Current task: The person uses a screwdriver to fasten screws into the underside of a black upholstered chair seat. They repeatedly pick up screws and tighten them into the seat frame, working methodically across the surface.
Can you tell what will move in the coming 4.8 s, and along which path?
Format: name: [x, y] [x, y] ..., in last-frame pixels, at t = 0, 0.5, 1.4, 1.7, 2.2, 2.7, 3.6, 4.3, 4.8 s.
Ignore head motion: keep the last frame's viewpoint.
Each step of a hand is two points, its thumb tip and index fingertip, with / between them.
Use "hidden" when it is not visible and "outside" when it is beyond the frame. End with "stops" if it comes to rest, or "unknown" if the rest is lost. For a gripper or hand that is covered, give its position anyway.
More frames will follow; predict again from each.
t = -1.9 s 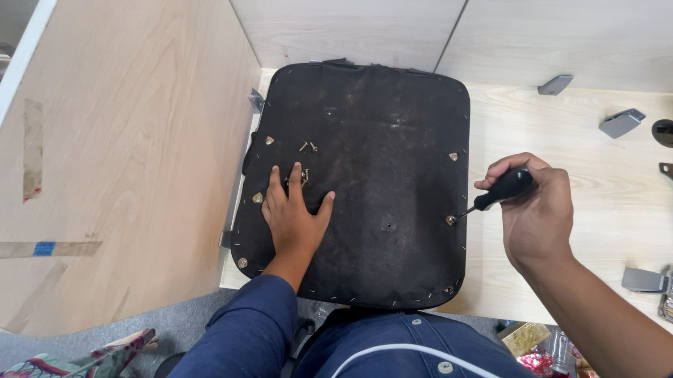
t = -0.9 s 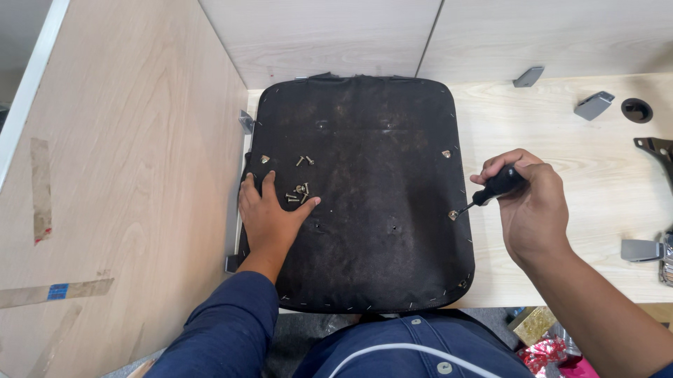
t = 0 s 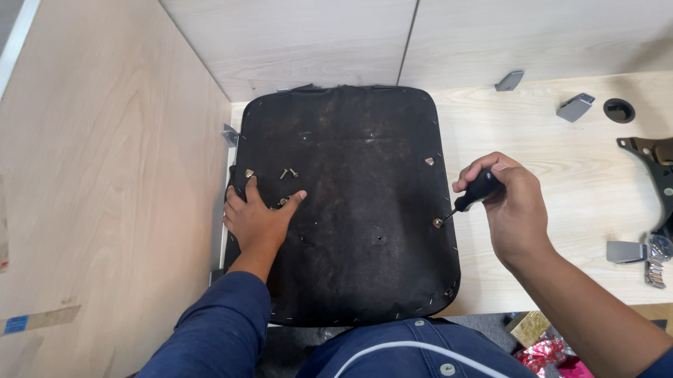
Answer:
black-handled screwdriver: [472, 193] [512, 204] [554, 212] [551, 205] [551, 199] [541, 206] [483, 191] [468, 190] [458, 189]
black upholstered chair seat: [344, 204] [392, 198] [388, 196] [386, 192] [380, 194] [379, 197] [340, 203] [336, 202] [343, 196]
left hand: [305, 197]/[251, 179] [353, 196]/[301, 169] [367, 194]/[318, 166] [363, 196]/[315, 168] [357, 200]/[308, 177] [364, 200]/[311, 176] [323, 201]/[271, 177] [319, 199]/[269, 176] [314, 211]/[265, 185]
right hand: [501, 170]/[473, 178] [530, 187]/[500, 192] [587, 202]/[550, 199] [588, 196]/[550, 193] [591, 183]/[559, 193] [576, 192]/[548, 207] [512, 174]/[487, 184] [488, 159]/[470, 170] [473, 157]/[470, 164]

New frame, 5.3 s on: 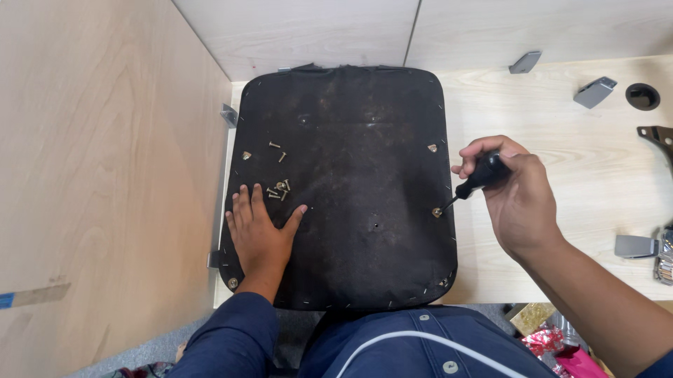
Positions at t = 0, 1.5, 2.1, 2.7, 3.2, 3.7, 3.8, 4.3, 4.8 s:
black-handled screwdriver: [476, 180] [479, 187] [480, 191] [482, 191] [473, 188] [477, 186] [474, 187] [474, 192] [471, 193]
right hand: [507, 154]/[470, 155] [505, 158]/[477, 168] [505, 155]/[480, 165] [503, 151]/[497, 164] [489, 156]/[475, 169] [494, 153]/[467, 168] [491, 158]/[468, 168] [488, 150]/[483, 160] [476, 161]/[480, 171]

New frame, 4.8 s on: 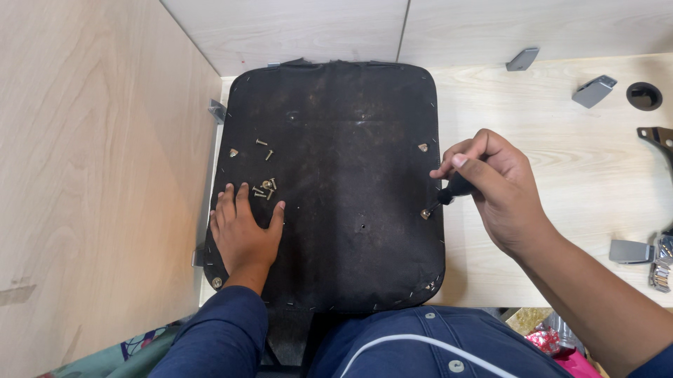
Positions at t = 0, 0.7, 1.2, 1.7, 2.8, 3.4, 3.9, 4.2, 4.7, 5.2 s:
black-handled screwdriver: [454, 188] [445, 185] [461, 180] [456, 186] [453, 183] [467, 190] [463, 189] [463, 184] [460, 185] [466, 174]
right hand: [460, 155]/[463, 166] [452, 154]/[441, 167] [484, 142]/[451, 157] [462, 148]/[465, 159] [469, 153]/[437, 166] [487, 157]/[469, 171] [483, 155]/[479, 165] [485, 144]/[468, 158] [471, 150]/[472, 155] [495, 141]/[461, 155]

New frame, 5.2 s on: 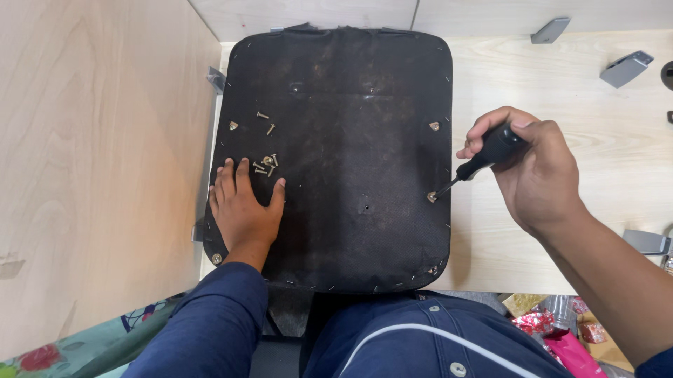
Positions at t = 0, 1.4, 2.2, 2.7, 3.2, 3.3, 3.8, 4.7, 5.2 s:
black-handled screwdriver: [483, 156] [468, 164] [465, 168] [467, 167] [478, 163] [480, 160] [477, 173] [476, 175] [465, 175]
right hand: [519, 120]/[479, 135] [491, 130]/[474, 144] [481, 132]/[479, 145] [485, 128]/[481, 142] [505, 127]/[472, 144] [514, 129]/[475, 143] [499, 135]/[493, 144] [489, 132]/[470, 156] [473, 145]/[467, 156]

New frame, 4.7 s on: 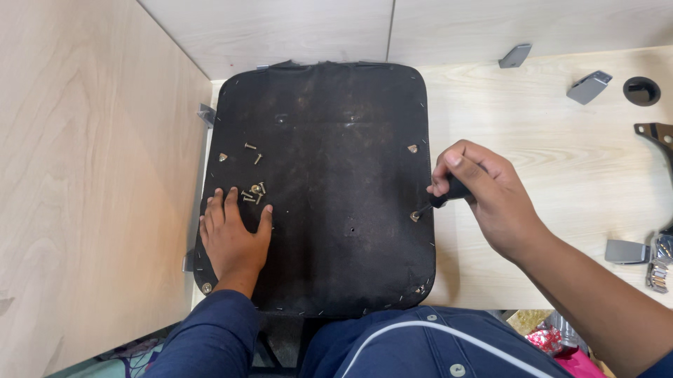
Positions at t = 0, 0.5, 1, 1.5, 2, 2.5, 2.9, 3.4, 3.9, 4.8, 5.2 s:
black-handled screwdriver: [447, 194] [436, 195] [438, 189] [441, 191] [436, 198] [437, 193] [436, 198] [432, 193] [441, 191] [434, 198] [440, 198]
right hand: [455, 155]/[440, 177] [441, 167]/[437, 177] [453, 158]/[426, 176] [454, 157]/[432, 173] [440, 173]/[441, 183] [447, 166]/[424, 180] [436, 163]/[433, 177] [441, 162]/[436, 172] [460, 161]/[432, 175] [445, 170]/[429, 183] [450, 163]/[436, 175]

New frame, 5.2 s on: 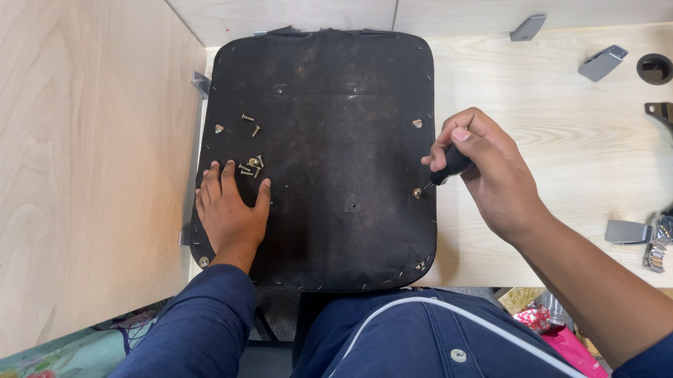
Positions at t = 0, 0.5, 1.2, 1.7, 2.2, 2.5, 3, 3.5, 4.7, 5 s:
black-handled screwdriver: [448, 168] [443, 167] [433, 169] [434, 156] [450, 162] [447, 164] [445, 162] [447, 153] [451, 149] [463, 154]
right hand: [460, 131]/[445, 144] [447, 137]/[452, 143] [432, 146]/[435, 149] [446, 131]/[420, 140] [463, 126]/[444, 151] [442, 126]/[441, 159] [454, 114]/[449, 140] [440, 103]/[463, 124] [451, 114]/[427, 120] [480, 112]/[467, 117]

